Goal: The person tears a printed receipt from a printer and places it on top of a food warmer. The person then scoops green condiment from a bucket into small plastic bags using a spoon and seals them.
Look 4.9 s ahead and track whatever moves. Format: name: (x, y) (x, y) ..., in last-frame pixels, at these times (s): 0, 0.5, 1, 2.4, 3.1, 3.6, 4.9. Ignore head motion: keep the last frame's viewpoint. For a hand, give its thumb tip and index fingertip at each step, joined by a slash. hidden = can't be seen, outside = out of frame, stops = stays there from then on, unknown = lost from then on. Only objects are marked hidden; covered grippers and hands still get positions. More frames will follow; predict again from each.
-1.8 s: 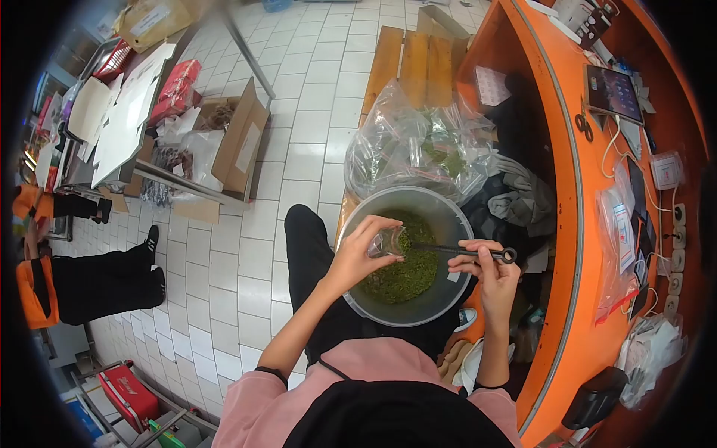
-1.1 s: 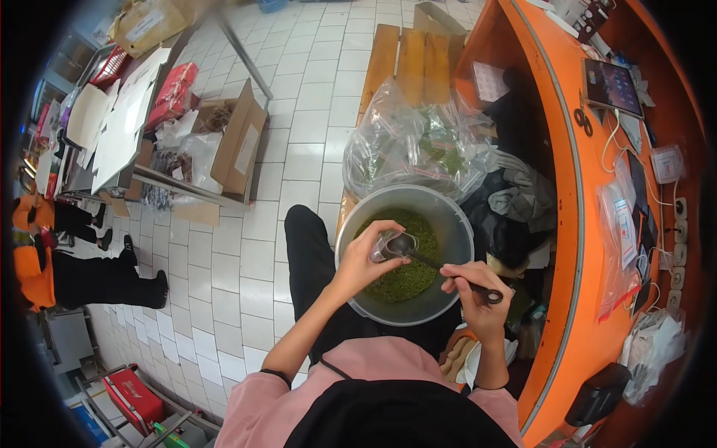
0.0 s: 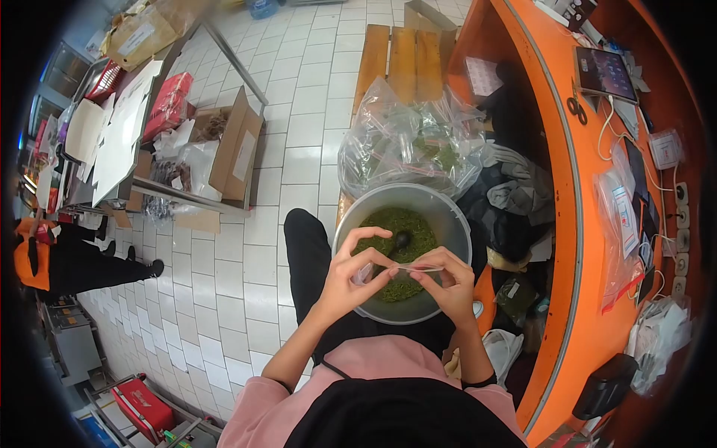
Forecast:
black long-handled spoon: (394, 249) (394, 249) (394, 249) (394, 249) (394, 249) (394, 249) (381, 258)
small clear zip bag: (416, 269) (422, 279) (432, 194) hidden hidden hidden hidden
small clear zip bag: hidden hidden hidden (402, 266) (388, 250) (365, 257) (332, 238)
bundle of empty zip bags: (362, 273) (370, 284) (357, 267) (379, 266) (385, 280) (369, 277) (310, 261)
left hand: (391, 271)/(390, 264) (398, 285)/(393, 281) (375, 248)/(375, 225) (401, 263)/(396, 259) (395, 286)/(388, 269) (383, 288)/(384, 245) (343, 259)/(322, 220)
right hand: (413, 275)/(415, 266) (408, 281)/(410, 275) (455, 214)/(459, 201) (404, 277)/(410, 262) (412, 273)/(417, 274) (394, 271)/(391, 251) (400, 250)/(392, 255)

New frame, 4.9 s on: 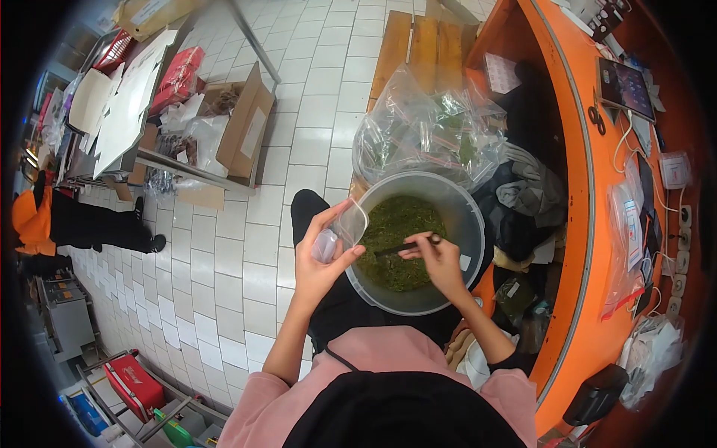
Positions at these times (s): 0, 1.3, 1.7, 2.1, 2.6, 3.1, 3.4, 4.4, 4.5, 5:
black long-handled spoon: (401, 248) (448, 254) (465, 260) (414, 236) stops
small clear zip bag: (351, 223) (405, 228) (402, 234) (412, 221) (440, 263) (427, 260) (470, 175) hidden hidden hidden
small clear zip bag: hidden hidden hidden hidden hidden hidden hidden (418, 240) (419, 239) (397, 250)
bundle of empty zip bags: (326, 245) (387, 238) (385, 239) (366, 229) (383, 263) (376, 255) (374, 241) (383, 248) (384, 249) (396, 266)
left hand: (361, 246)/(342, 203) (411, 245)/(411, 213) (411, 248)/(412, 219) (394, 230)/(390, 218) (417, 263)/(412, 258) (406, 259)/(404, 257) (379, 218)/(389, 213) (411, 249)/(405, 245) (412, 249)/(404, 249) (415, 267)/(408, 259)
right hand: (416, 240)/(406, 245) (465, 264)/(457, 260) (480, 276)/(478, 267) (428, 307)/(436, 257) (422, 264)/(426, 258) (452, 267)/(454, 262) (488, 209)/(497, 190) (437, 255)/(439, 247) (440, 247)/(447, 238) (421, 265)/(424, 262)

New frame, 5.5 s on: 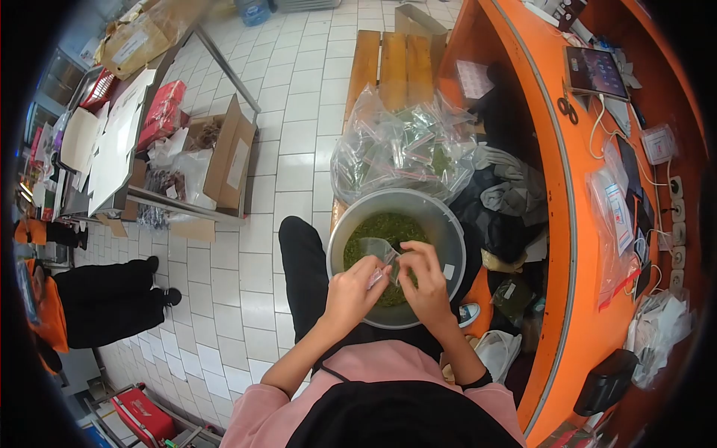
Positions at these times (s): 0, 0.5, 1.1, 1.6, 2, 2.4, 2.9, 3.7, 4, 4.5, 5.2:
black long-handled spoon: hidden hidden (380, 255) (357, 256) (403, 264) (449, 253) (445, 256) (456, 280) (466, 295) (476, 276) (409, 250)
small clear zip bag: (380, 252) (378, 262) (299, 241) (312, 244) (334, 237) (370, 236) (389, 253) (400, 263) (406, 282) (372, 252) (404, 277)
bundle of empty zip bags: (374, 278) (372, 281) (283, 260) (289, 259) (308, 252) (344, 253) (377, 269) (379, 272) (387, 295) (345, 269) (351, 278)
left hand: (387, 273)/(378, 272) (386, 290)/(388, 248) (290, 256)/(298, 222) (299, 257)/(304, 217) (326, 244)/(329, 216) (373, 257)/(355, 217) (395, 276)/(389, 235) (397, 273)/(398, 236) (410, 296)/(406, 258) (367, 265)/(362, 241) (384, 278)/(370, 249)
right hand: (403, 269)/(408, 265) (392, 277)/(392, 253) (374, 275)/(362, 266) (356, 267)/(350, 262) (424, 248)/(414, 255) (481, 240)/(468, 244) (471, 249)/(446, 254) (479, 305)/(468, 293) (496, 320)/(485, 313) (508, 301)/(495, 300) (404, 297)/(406, 285)

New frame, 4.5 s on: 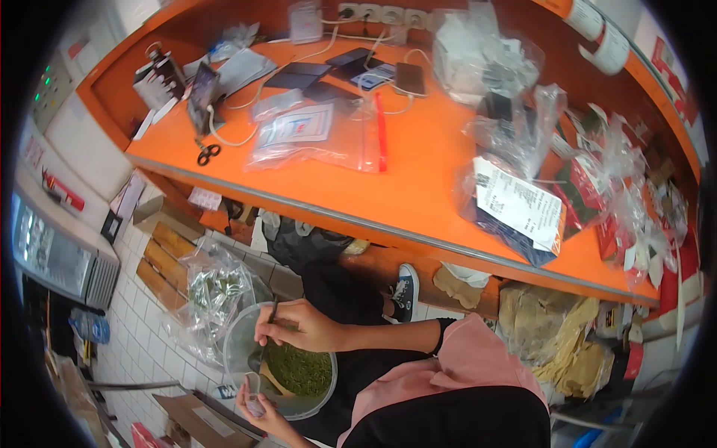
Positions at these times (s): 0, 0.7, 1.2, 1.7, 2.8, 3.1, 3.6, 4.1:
black long-handled spoon: (266, 332) (262, 355) (262, 355) (262, 355) (262, 355) (262, 355) hidden hidden
small clear zip bag: (251, 384) (255, 381) (249, 351) (248, 351) hidden hidden hidden hidden
small clear zip bag: hidden hidden hidden hidden (241, 381) (226, 359) (234, 372) (242, 378)
bundle of empty zip bags: (255, 408) (243, 413) (231, 389) (232, 388) (234, 387) (236, 395) (246, 391) (254, 386)
left hand: (258, 393)/(240, 387) (252, 394)/(227, 393) (241, 367)/(219, 370) (243, 369)/(223, 372) (228, 382)/(226, 370) (226, 389)/(223, 378) (247, 374)/(249, 380) (253, 380)/(249, 385)
right hand: (263, 331)/(264, 338) (269, 388)/(265, 381) (248, 363)/(239, 357) (243, 362)/(238, 359) (237, 369)/(236, 368) (234, 351)/(234, 349) (246, 375)/(236, 367) (262, 369)/(263, 365)

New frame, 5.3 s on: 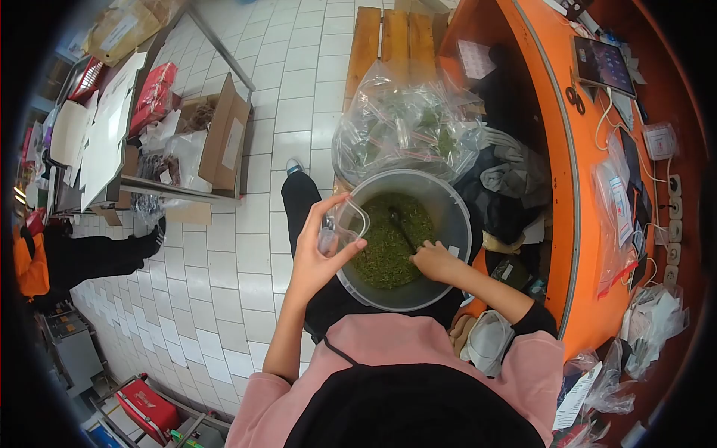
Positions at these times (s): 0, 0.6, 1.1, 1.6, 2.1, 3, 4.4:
black long-handled spoon: (404, 235) (390, 224) (423, 241) (404, 252) (452, 234) (444, 244) (400, 246)
small clear zip bag: (350, 220) (343, 222) (369, 221) (358, 213) (374, 207) (398, 226) (388, 213)
bundle of empty zip bags: (327, 240) (318, 242) (349, 237) (335, 232) (348, 226) (382, 236) (350, 232)
left hand: (365, 242)/(343, 199) (354, 242)/(336, 202) (378, 241)/(367, 205) (367, 229)/(355, 196) (379, 225)/(372, 195) (407, 242)/(402, 209) (368, 220)/(383, 214)
right hand: (424, 266)/(420, 262) (400, 242)/(393, 240) (414, 267)/(413, 263) (407, 237)/(401, 248) (487, 226)/(471, 231) (459, 251)/(448, 244) (425, 292)/(425, 250)

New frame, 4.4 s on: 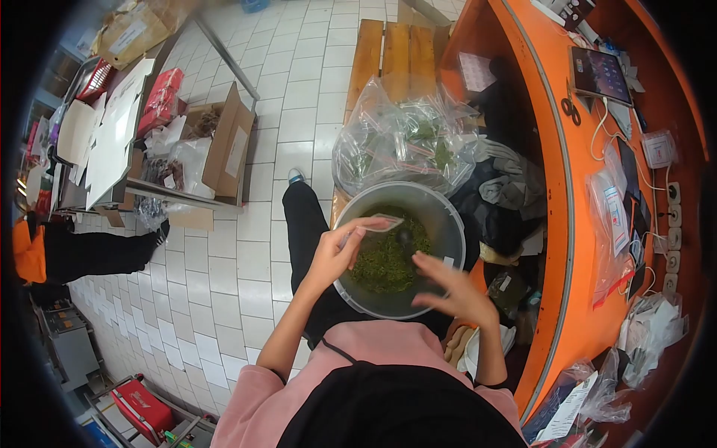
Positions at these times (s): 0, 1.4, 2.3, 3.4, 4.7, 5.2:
small clear zip bag: (382, 223) (419, 267) hidden hidden hidden hidden
bundle of empty zip bags: (345, 241) (367, 265) hidden hidden hidden hidden
large clear bag of filled packets: (406, 142) (406, 142) (416, 130) (407, 128) (415, 141) (415, 141)
left hand: (363, 230)/(378, 224) (394, 264)/(391, 258) (368, 162)/(367, 122) (332, 42)/(333, 55) (362, 225)/(358, 211) unknown
right hand: (417, 300)/(418, 259) (410, 263)/(414, 258) (430, 155)/(428, 148) (510, 90)/(507, 97) (434, 288)/(449, 275) unknown

